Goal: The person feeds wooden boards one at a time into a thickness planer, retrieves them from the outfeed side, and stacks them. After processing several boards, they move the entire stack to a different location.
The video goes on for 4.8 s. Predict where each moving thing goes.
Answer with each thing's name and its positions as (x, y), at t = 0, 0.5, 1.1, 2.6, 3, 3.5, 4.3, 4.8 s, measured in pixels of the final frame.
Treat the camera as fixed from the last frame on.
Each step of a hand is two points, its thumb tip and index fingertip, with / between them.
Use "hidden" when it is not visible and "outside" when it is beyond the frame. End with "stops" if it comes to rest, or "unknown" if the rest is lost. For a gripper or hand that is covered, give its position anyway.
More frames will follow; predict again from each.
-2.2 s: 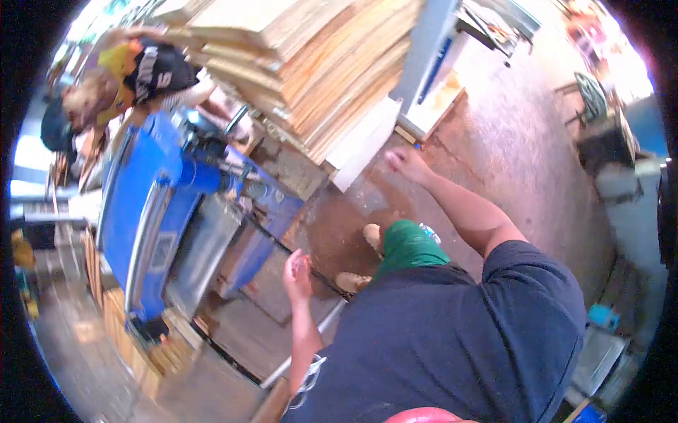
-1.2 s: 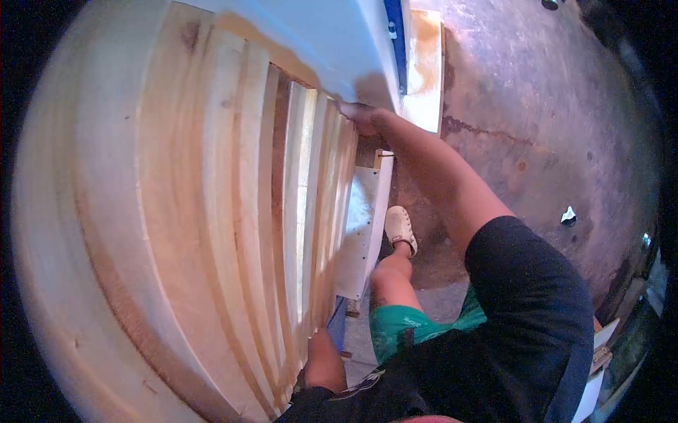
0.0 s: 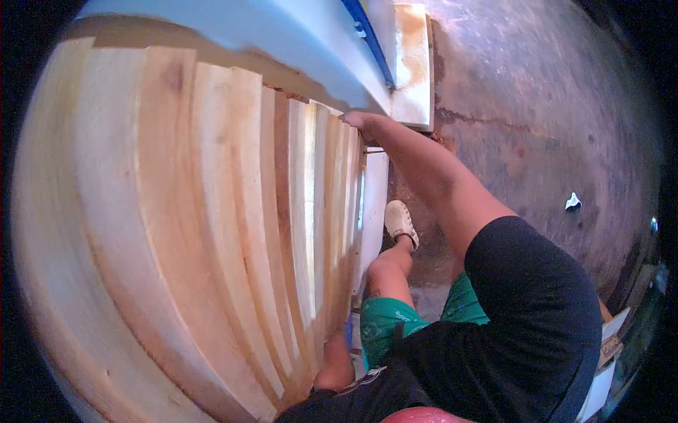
stack of wooden boards: (228, 227) (257, 390) stops
wide wooden board: hidden (116, 359) (116, 359) (116, 359) (121, 377) outside outside outside
right hand: (328, 117)/(330, 132) (352, 410)/(330, 399) unknown

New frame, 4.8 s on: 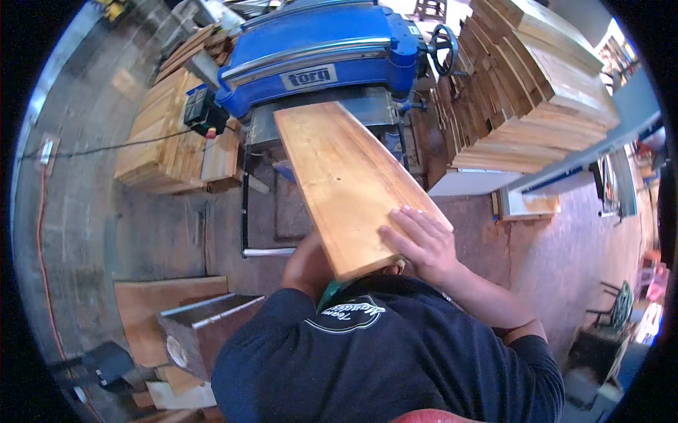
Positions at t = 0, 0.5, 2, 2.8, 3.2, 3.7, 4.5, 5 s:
wide wooden board: (355, 182) (298, 167) (297, 135) (299, 127) (322, 120) (530, 87) stops
wide wooden board: (572, 82) (572, 82) (572, 82) (572, 82) (572, 82) (580, 88) (571, 141) (513, 96)
left hand: (332, 173)/(362, 169) (283, 217)/(300, 219) (288, 177)/(286, 190) (305, 180)/(300, 160) (347, 169)/(335, 153) (536, 71)/(529, 50) (565, 131)/(550, 122) (499, 111)/(494, 113)
right hand: (403, 247)/(387, 230) (322, 244)/(315, 222) (334, 187)/(337, 193) (374, 181)/(383, 181) (548, 101)/(566, 95) (557, 100)/(565, 94) (603, 189)/(598, 175) (533, 227)/(546, 192)

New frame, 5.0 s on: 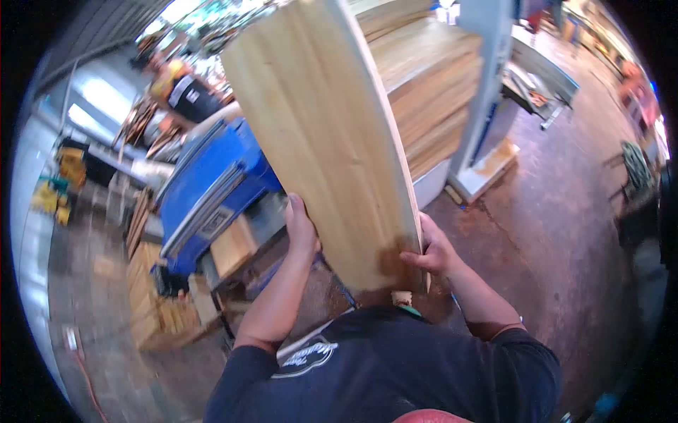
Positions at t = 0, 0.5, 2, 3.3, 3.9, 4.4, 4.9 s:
wide wooden board: (328, 143) (205, 304) (209, 294) (240, 285) (235, 277) (232, 271) (231, 265)
left hand: (295, 192)/(311, 183) (196, 266)/(199, 263) (196, 317)/(204, 304) (272, 328)/(257, 318) (258, 310)/(245, 300) (252, 300)/(243, 292) (247, 290)/(239, 283)
right hand: (401, 260)/(406, 209) (277, 337)/(250, 323) (274, 326)/(277, 310) (274, 315)/(279, 314) (261, 299)/(268, 298) (308, 265)/(303, 246) (314, 265)/(312, 254)

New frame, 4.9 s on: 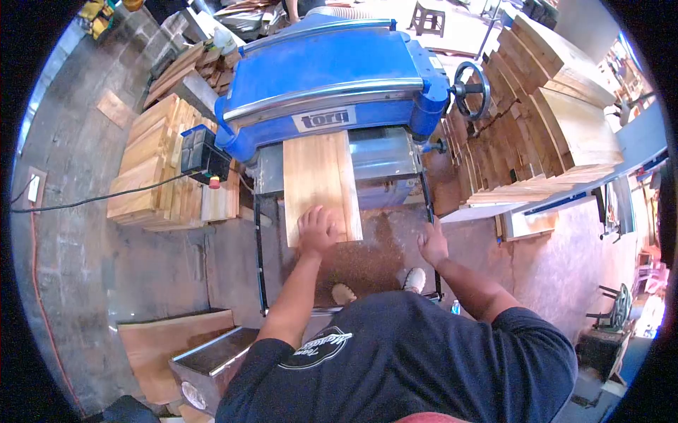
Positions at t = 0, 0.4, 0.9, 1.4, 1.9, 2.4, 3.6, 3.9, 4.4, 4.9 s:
wide wooden board: (320, 182) (319, 177) (320, 171) (319, 154) stops
left hand: (333, 224)/(328, 211) (331, 210)/(327, 199) (347, 214)/(340, 190) (280, 266)/(262, 251) (268, 276)/(258, 270) (272, 278)/(258, 269) (267, 275)/(261, 270) (267, 275)/(259, 269) (268, 277)/(258, 271) (267, 276)/(259, 275)

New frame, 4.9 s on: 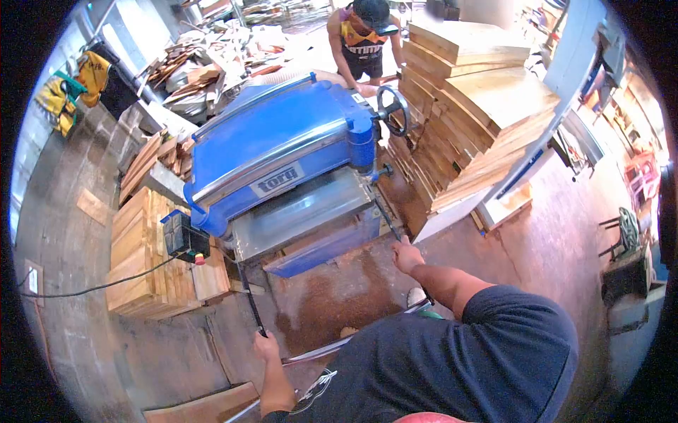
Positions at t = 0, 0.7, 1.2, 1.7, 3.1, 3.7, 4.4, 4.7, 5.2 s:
right hand: (397, 255)/(395, 249) (394, 253)/(395, 248) (396, 255)/(396, 250) (396, 254)/(396, 250) (289, 82)/(273, 71) (298, 82)/(290, 75) (330, 76)/(323, 62) (335, 75)/(326, 62) (336, 77)/(329, 62)

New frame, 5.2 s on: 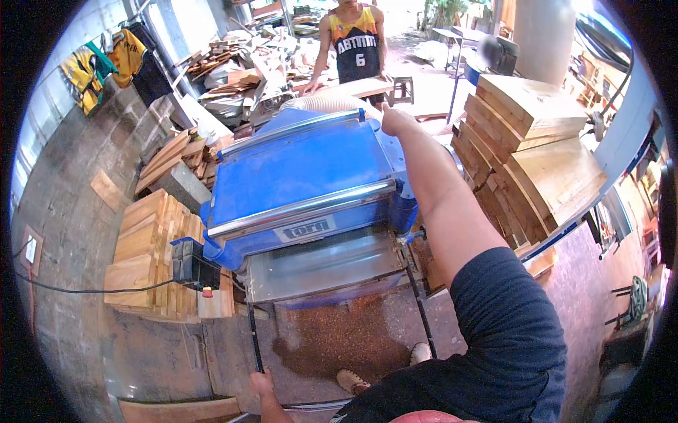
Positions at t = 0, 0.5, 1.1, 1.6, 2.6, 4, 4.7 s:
wide wooden board: (353, 89) (353, 89) (353, 89) (353, 89) (331, 54) (352, 192) (332, 386)
left hand: (267, 370)/(260, 374) (266, 368)/(258, 373) (267, 371)/(260, 375) (267, 372)/(262, 376) (267, 370)/(261, 375) (321, 216)/(334, 204) (284, 332)/(275, 306)
right hand: (391, 123)/(384, 103) (389, 124)/(382, 100) (375, 120)/(370, 102) (366, 103)/(370, 79) (369, 56)/(372, 51) (426, 214)/(418, 212) (409, 392)/(405, 373)

